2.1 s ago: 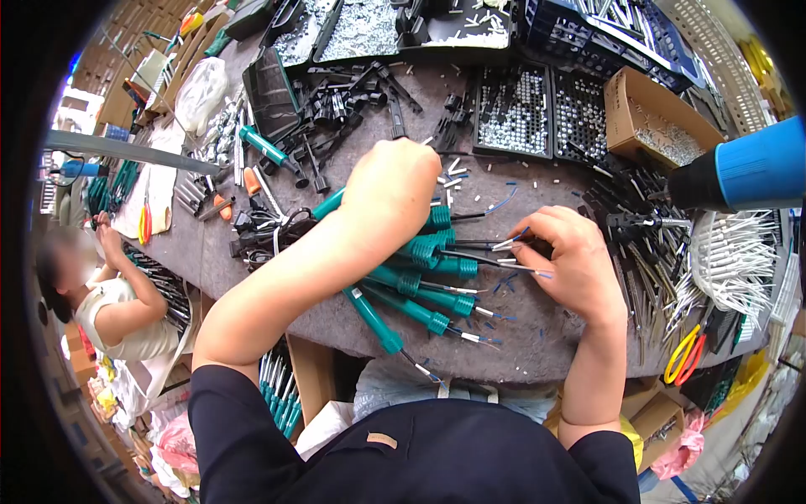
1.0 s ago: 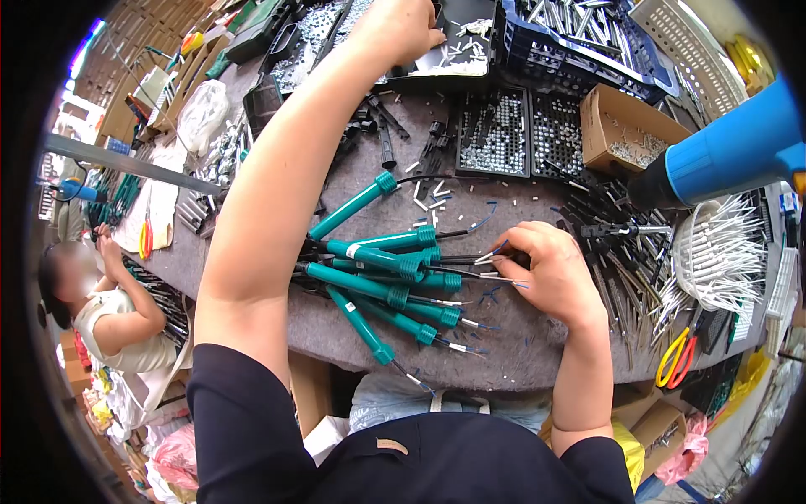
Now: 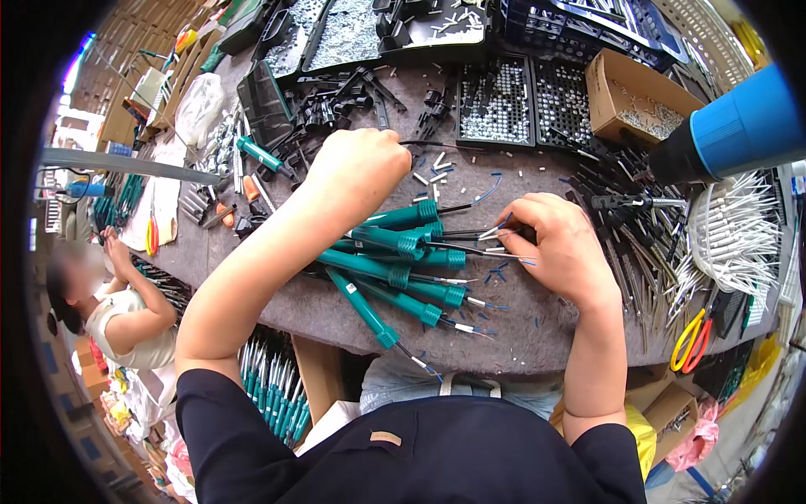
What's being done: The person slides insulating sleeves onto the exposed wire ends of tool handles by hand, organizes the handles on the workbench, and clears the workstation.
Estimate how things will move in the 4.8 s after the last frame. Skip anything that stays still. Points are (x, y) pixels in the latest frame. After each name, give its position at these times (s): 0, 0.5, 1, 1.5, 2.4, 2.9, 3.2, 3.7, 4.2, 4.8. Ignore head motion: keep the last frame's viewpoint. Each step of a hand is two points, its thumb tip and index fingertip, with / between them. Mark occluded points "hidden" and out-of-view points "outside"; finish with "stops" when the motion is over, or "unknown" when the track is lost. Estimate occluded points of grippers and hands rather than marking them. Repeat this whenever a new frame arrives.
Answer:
tied bundle of green tool handles with black cords: (345, 249) (345, 249) (345, 249) (345, 249) (343, 246) (340, 247) (339, 248) (335, 251) stops
small white insulating sleeve: hidden hidden hidden (503, 199) (501, 170) (499, 154) (515, 143) (508, 151) (494, 158) (478, 170)
left hand: (385, 169)/(383, 172) (407, 172)/(404, 169) (413, 38)/(405, 29) (492, 204)/(493, 188) (434, 142)/(446, 143) (458, 166)/(467, 155) (458, 173)/(463, 163) (459, 178)/(461, 169) (456, 174)/(461, 166) (454, 169)/(459, 166)
right hand: (505, 234)/(512, 224) (505, 235)/(511, 223) (508, 234)/(513, 223) (516, 206)/(519, 194) (455, 179)/(463, 167) (501, 157)/(499, 144) (519, 140)/(519, 130) (513, 145)/(515, 136) (504, 154)/(505, 147) (461, 180)/(471, 170)

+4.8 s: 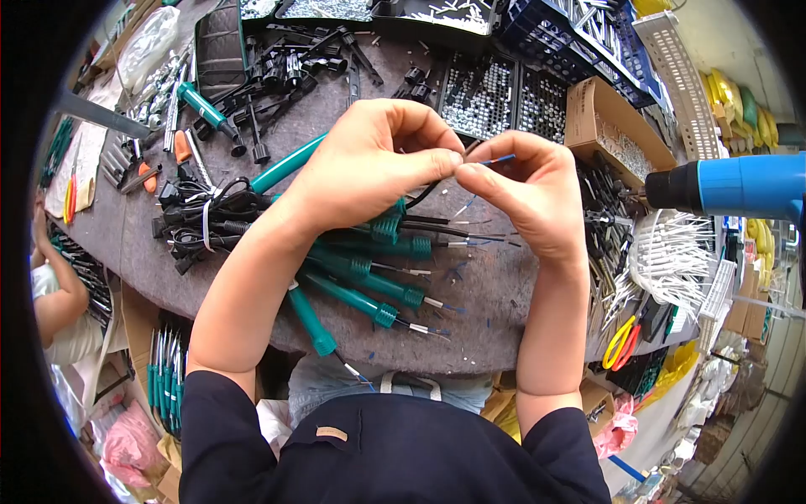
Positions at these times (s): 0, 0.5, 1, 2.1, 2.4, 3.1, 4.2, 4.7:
tied bundle of green tool handles with black cords: (315, 242) (318, 246) (322, 245) (315, 241) (312, 242) (314, 244) (293, 244) (287, 253)
small white insulating sleeve: (477, 165) (463, 173) (469, 168) (473, 179) (472, 175) (477, 182) hidden (488, 186)
small white insulating sleeve: hidden hidden (491, 132) (503, 160) (491, 164) (477, 179) hidden (488, 184)
left hand: (451, 159)/(450, 156) (452, 171)/(447, 172) (456, 168)/(454, 169) (461, 178)/(456, 181) (462, 172)/(459, 175) (451, 194)/(461, 166) (386, 115)/(378, 113) (471, 115)/(462, 99)
right hand: (456, 172)/(462, 163) (433, 181)/(429, 174) (492, 136)/(485, 123) (510, 150)/(505, 146) (500, 159)/(495, 149) (490, 184)/(494, 167) (418, 158)/(423, 150) (487, 135)/(482, 120)

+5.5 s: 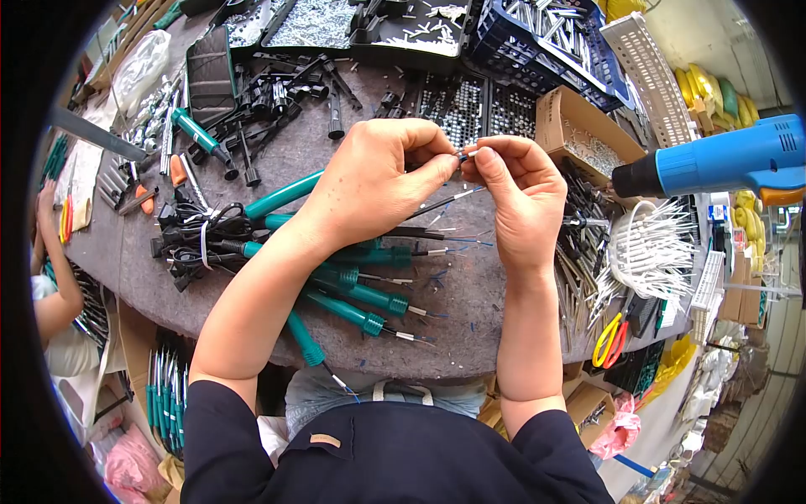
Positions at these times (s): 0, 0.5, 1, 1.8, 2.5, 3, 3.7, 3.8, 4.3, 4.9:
small white insulating sleeve: hidden hidden hidden hidden (455, 135) (440, 150) (421, 170) stops
left hand: (449, 160)/(446, 158) (450, 165)/(446, 161) (438, 129)/(442, 128) (412, 95)/(419, 94) (434, 145)/(431, 139) (426, 162)/(437, 135) (373, 119)/(392, 94) (356, 123)/(358, 114) (355, 158)/(350, 152) (401, 150)/(389, 141)
right hand: (477, 151)/(478, 144) (469, 157)/(472, 156) (434, 154)/(444, 150) (436, 132)/(440, 126) (464, 130)/(462, 119) (451, 139)/(456, 140) (418, 152)/(423, 132) (438, 141)/(444, 113) (478, 135)/(479, 132) (449, 153)/(446, 134)

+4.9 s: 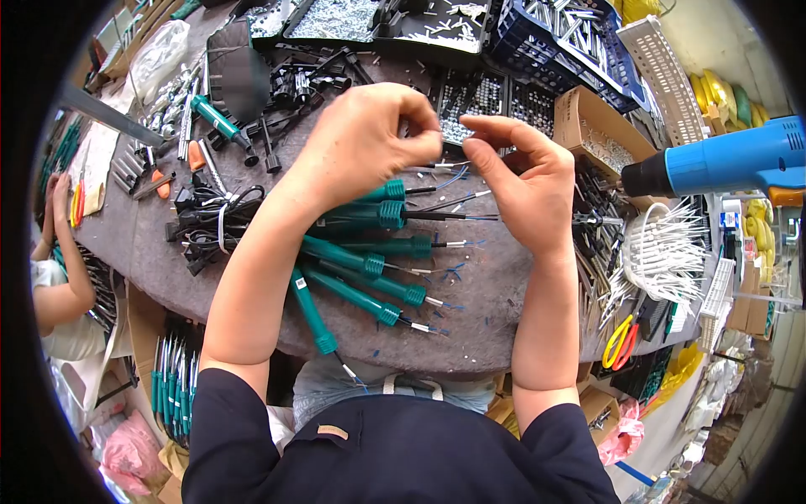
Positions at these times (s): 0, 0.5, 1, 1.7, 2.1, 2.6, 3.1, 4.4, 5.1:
tied bundle of green tool handles with black cords: (320, 234) (320, 234) (312, 214) (299, 224) (314, 247) (322, 231) stops
small white insulating sleeve: hidden hidden hidden hidden (537, 130) (515, 106) (481, 150) (467, 156) hidden
left hand: (424, 141)/(412, 132) (452, 154)/(444, 132) (338, 363)/(335, 258) (416, 293)/(363, 194) (446, 179)/(435, 167) (460, 183)/(450, 173) (460, 168)/(454, 168) (453, 142)/(452, 145) (453, 148)/(450, 142)
right hand: (472, 146)/(469, 127) (488, 135)/(484, 139) (523, 121)/(508, 123) (543, 119)/(528, 116) (549, 117)/(542, 116) (516, 124)/(518, 115) (486, 144)/(485, 137) (473, 164)/(478, 159) (473, 177)/(475, 174)

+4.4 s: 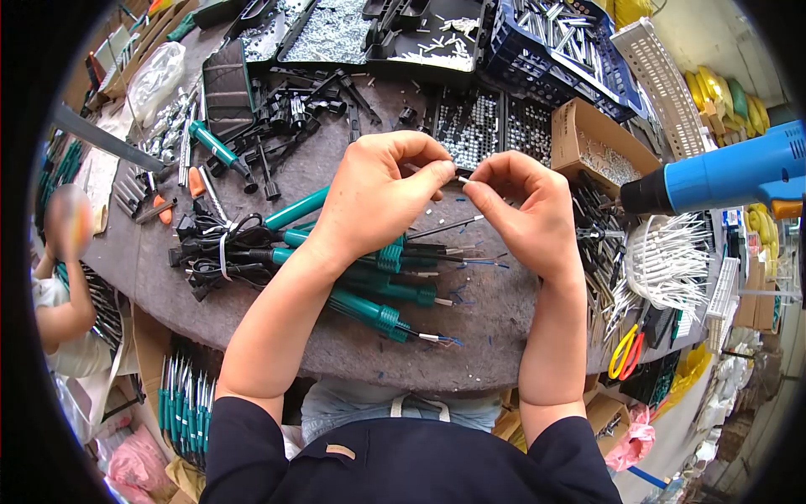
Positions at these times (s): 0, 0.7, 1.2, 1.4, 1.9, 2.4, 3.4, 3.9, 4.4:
small white insulating sleeve: hidden hidden hidden hidden hidden (482, 160) (472, 183) (479, 187) (470, 192)
left hand: (448, 167)/(447, 169) (449, 173)/(446, 167) (439, 144)/(441, 145) (395, 97)/(402, 93) (399, 97)/(403, 100) (452, 171)/(449, 169) (456, 198)/(454, 190) stops
right hand: (470, 188)/(474, 182) (470, 201)/(472, 198) (443, 190)/(444, 179) (458, 176)/(460, 169) (391, 210)/(395, 204) (481, 164)/(479, 148) (480, 179)/(478, 174) (484, 183)/(476, 173) (473, 187)/(472, 183)

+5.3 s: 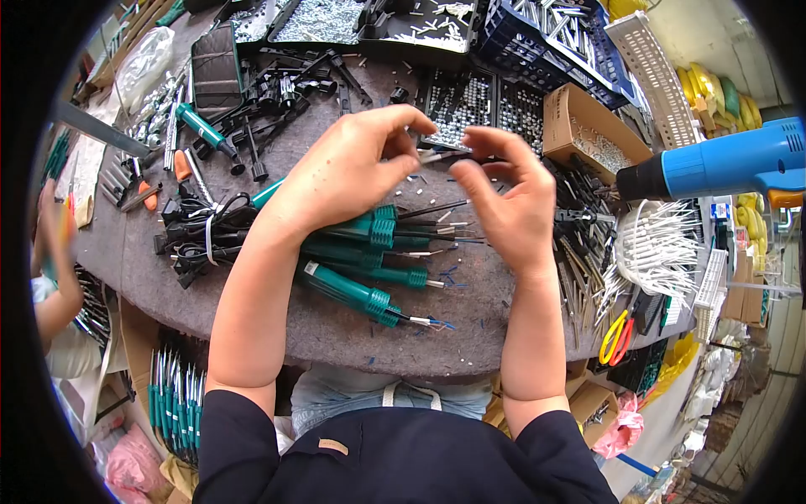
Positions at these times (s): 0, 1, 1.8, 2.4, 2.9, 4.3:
tied bundle of green tool handles with black cords: (312, 242) (308, 239) (305, 247) (298, 255) (281, 268) (287, 235)
left hand: (412, 161)/(425, 132) (359, 174)/(354, 138) (347, 323)/(352, 253) (371, 299)/(329, 216) (369, 313)/(370, 248) (359, 255)/(332, 194)
right hand: (458, 166)/(466, 134) (537, 132)/(515, 118) (480, 181)/(466, 153) (500, 177)/(491, 133) (482, 320)/(492, 298) (329, 367)/(353, 305)

